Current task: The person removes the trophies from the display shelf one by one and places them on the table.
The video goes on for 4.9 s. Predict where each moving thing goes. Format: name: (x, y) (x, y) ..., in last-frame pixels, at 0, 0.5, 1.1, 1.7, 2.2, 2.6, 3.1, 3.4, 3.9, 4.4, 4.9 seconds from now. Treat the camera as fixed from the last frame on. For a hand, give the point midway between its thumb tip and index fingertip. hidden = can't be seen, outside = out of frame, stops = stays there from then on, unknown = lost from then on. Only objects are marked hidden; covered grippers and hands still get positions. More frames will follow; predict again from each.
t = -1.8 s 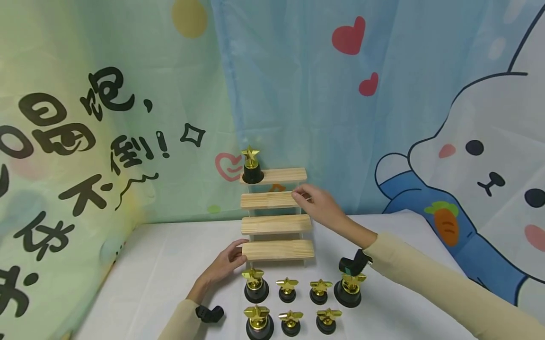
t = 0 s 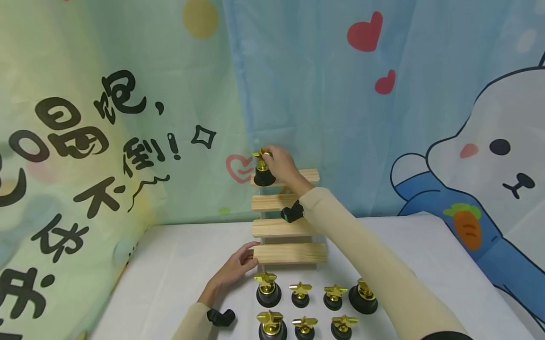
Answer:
gold star trophy with large black base: (264, 170) (268, 170) (272, 176) (282, 193) (293, 220) (303, 242) (321, 261) (335, 272) (363, 287) (381, 307) (381, 320)
right hand: (274, 154) (279, 155) (286, 158) (294, 175) (303, 199) (313, 220) (332, 237) (348, 247) (378, 262) (396, 280) (397, 296)

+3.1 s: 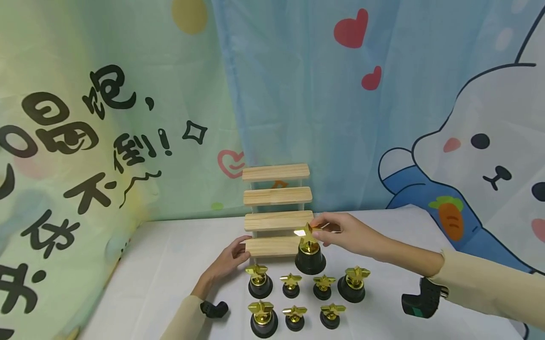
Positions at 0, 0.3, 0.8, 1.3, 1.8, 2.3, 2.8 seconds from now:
gold star trophy with large black base: (309, 252) (323, 262) (349, 276) (366, 295) (367, 307) (362, 311) (361, 316)
right hand: (320, 229) (335, 239) (364, 253) (381, 269) (382, 284) (377, 290) (376, 297)

